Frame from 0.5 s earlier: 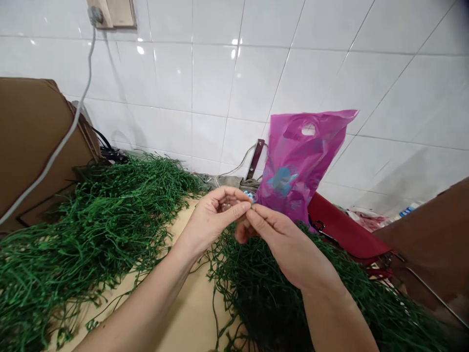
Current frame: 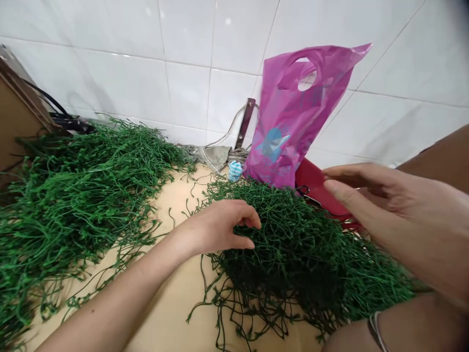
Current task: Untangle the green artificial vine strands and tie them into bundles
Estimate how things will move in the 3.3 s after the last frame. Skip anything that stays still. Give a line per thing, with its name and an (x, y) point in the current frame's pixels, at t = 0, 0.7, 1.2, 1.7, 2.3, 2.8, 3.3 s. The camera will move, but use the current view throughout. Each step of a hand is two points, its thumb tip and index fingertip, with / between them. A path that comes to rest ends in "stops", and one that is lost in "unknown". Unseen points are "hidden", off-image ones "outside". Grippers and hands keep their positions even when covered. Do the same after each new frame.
green artificial vine strand: (231, 167) (228, 165) (243, 179) (243, 172) (175, 154) (117, 180) hidden
left hand: (251, 244)/(257, 231) (224, 145)/(234, 161) (243, 172)/(236, 193) (242, 173)/(239, 198) (173, 114)/(179, 125) unknown
right hand: (320, 183)/(315, 181) (268, 172)/(259, 175) (256, 156)/(243, 162) (251, 166)/(236, 169) (261, 168)/(250, 172) (201, 290)/(189, 273) (160, 292)/(153, 277)

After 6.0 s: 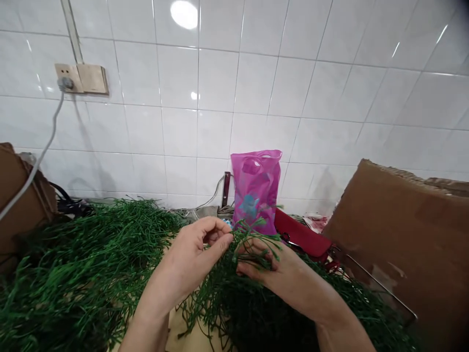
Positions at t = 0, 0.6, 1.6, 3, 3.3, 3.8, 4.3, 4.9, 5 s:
small bunch of green artificial vine strands: (248, 241) (251, 237) (249, 233) (249, 245) (238, 278) (245, 255) (192, 271) (251, 229) (252, 228)
left hand: (231, 236)/(230, 244) (245, 236)/(245, 243) (247, 239)/(245, 247) (252, 235)/(242, 253) (249, 243)/(230, 266) (250, 231)/(238, 253) (222, 219)/(206, 244) (245, 230)/(249, 222) (246, 230)/(247, 224)
right hand: (242, 258)/(239, 260) (269, 232)/(257, 226) (261, 231)/(254, 224) (246, 243)/(242, 243) (252, 258)/(249, 275) (250, 247)/(251, 259) (291, 233)/(283, 263) (274, 222)/(264, 221) (271, 218)/(263, 216)

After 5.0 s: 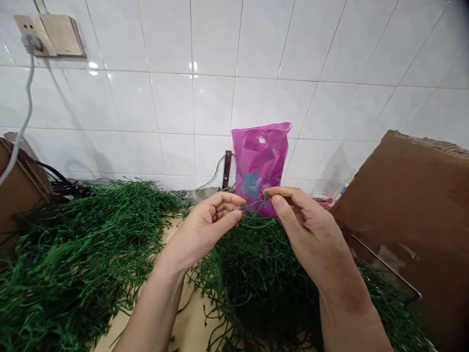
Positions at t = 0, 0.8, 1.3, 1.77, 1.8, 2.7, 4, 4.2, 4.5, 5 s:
small bunch of green artificial vine strands: (251, 208) (246, 216) (250, 225) (246, 216) (247, 216) (250, 217) (250, 210) (252, 210) (252, 210) (250, 219)
left hand: (243, 210)/(245, 204) (242, 216)/(245, 217) (249, 217)/(244, 229) (243, 213)/(238, 226) (244, 213)/(239, 225) (247, 224)/(244, 231) (254, 212)/(251, 214) (256, 212)/(250, 214) (256, 214)/(251, 217) (260, 215)/(252, 219)
right hand: (272, 196)/(264, 194) (254, 216)/(253, 208) (280, 205)/(281, 200) (254, 214)/(258, 203) (253, 214)/(258, 203) (258, 215)/(253, 209) (256, 215)/(257, 209) (255, 218)/(257, 212) (253, 219)/(257, 214) (298, 206)/(296, 199)

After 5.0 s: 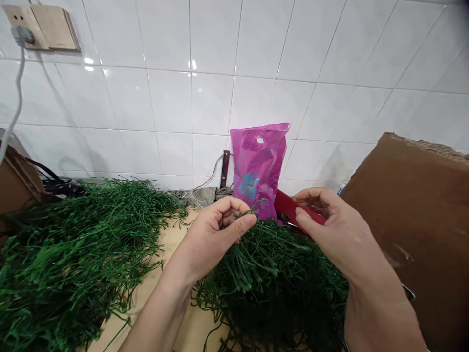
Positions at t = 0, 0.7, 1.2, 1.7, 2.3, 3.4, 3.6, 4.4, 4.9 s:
small bunch of green artificial vine strands: (248, 220) (245, 220) (239, 204) (258, 204) (264, 198) (253, 211) (270, 209) (258, 207) (266, 212)
left hand: (258, 217)/(249, 220) (252, 203)/(242, 205) (231, 196)/(242, 198) (240, 197)/(247, 204) (248, 209)/(245, 223) (251, 218)/(242, 231) (260, 219)/(247, 236) (253, 216)/(245, 231) (261, 219)/(249, 236)
right hand: (296, 207)/(294, 200) (253, 209)/(259, 212) (289, 206)/(280, 207) (259, 208)/(258, 213) (298, 202)/(298, 196) (261, 211)/(262, 213) (294, 208)/(294, 210) (260, 210)/(259, 223) (279, 202)/(276, 215)

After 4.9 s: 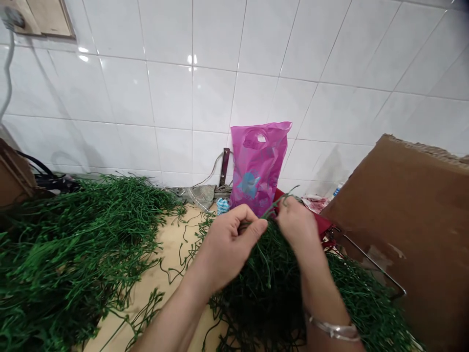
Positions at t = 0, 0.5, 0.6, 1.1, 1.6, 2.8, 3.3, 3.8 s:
small bunch of green artificial vine strands: (268, 212) (264, 206) (264, 206) (265, 215) (261, 211) (257, 205) (250, 200) (251, 204)
left hand: (264, 219)/(252, 236) (257, 213)/(255, 225) (258, 213)/(256, 226) (257, 216)/(251, 227) (258, 219)/(252, 230) (260, 213)/(253, 225) (259, 209)/(256, 221) (254, 206)/(255, 214)
right hand: (280, 203)/(277, 216) (270, 210)/(261, 215) (261, 213)/(255, 218) (256, 223)/(256, 223) (265, 215)/(267, 215) (261, 213)/(264, 209) (298, 207)/(290, 208) (259, 216)/(255, 220)

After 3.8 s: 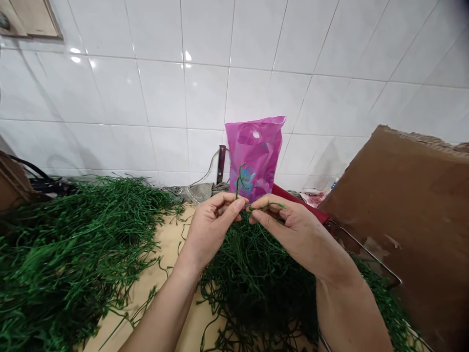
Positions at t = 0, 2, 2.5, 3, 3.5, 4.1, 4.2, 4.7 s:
small bunch of green artificial vine strands: (243, 198) (222, 187) (225, 189) (216, 184) (245, 188) (258, 188) (256, 187) (232, 185)
left hand: (246, 200)/(248, 208) (237, 193)/(233, 199) (241, 196)/(234, 202) (232, 189)/(227, 196) (230, 189)/(231, 183) (244, 205)/(247, 206) (241, 203)/(244, 205) (239, 198)/(239, 203)

